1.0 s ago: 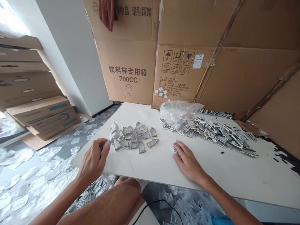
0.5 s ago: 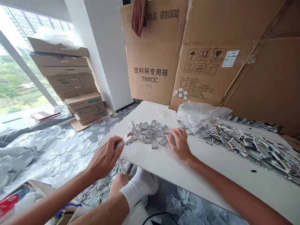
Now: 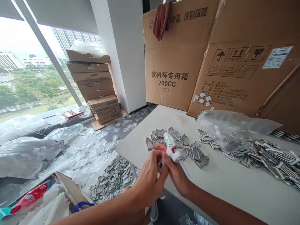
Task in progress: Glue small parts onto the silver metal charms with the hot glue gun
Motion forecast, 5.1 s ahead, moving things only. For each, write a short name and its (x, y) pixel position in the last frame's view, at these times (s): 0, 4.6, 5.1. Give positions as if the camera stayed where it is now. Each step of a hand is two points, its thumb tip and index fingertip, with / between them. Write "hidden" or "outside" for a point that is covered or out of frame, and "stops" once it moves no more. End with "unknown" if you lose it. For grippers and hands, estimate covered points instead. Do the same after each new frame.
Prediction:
white hot glue gun: (172, 148) (164, 155) (164, 155)
silver arch-shaped charm: (161, 165) (140, 153) (141, 153)
left hand: (166, 164)/(166, 160) (140, 155)/(143, 152) (141, 155)/(143, 152)
right hand: (164, 150)/(157, 143) (154, 160)/(169, 176) unknown

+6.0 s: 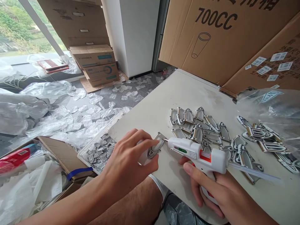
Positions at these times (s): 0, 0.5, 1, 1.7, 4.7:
white hot glue gun: (197, 154) (201, 154) (223, 159) (254, 178) hidden
silver arch-shaped charm: (155, 146) (158, 145) (152, 140) (154, 128) (165, 121)
silver arch-shaped charm: (179, 134) (179, 134) (179, 134) (179, 134) (165, 135)
left hand: (152, 151)/(161, 145) (155, 149)/(164, 150) (149, 147)/(148, 136) (153, 140)/(149, 120) (180, 141)/(169, 135)
right hand: (182, 161)/(203, 200) (184, 163)/(200, 197) (206, 157)/(191, 159) (236, 178)/(205, 165) unknown

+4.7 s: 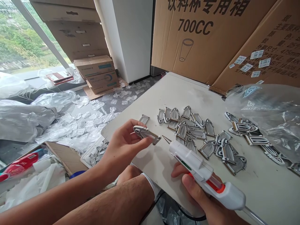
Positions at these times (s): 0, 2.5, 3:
silver arch-shaped charm: (147, 133) (143, 141) (143, 141)
silver arch-shaped charm: (161, 116) (158, 117) (153, 117)
left hand: (156, 136)/(149, 132) (162, 120)/(159, 120) (159, 116)/(159, 112)

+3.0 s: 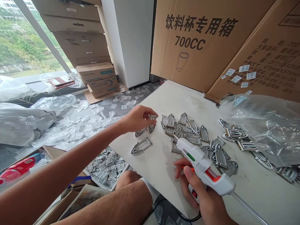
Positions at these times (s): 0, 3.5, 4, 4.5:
silver arch-shaped charm: (152, 123) (155, 139) (139, 117) (136, 117)
left hand: (157, 123)/(157, 119) (157, 140)/(158, 135) (141, 117)/(139, 116) (175, 124)/(171, 116)

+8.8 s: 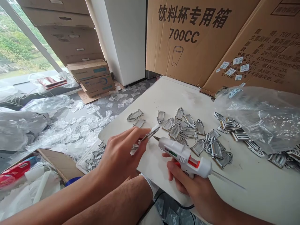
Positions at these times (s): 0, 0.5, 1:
white hot glue gun: (184, 157) (185, 160) (186, 164)
silver arch-shaped charm: (150, 134) (139, 136) (148, 136)
left hand: (147, 139)/(150, 136) (151, 137)/(145, 129) (152, 139)/(148, 134)

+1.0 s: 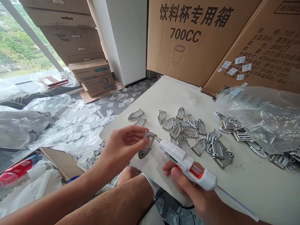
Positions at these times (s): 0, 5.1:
silver arch-shaped charm: (162, 116) (146, 127)

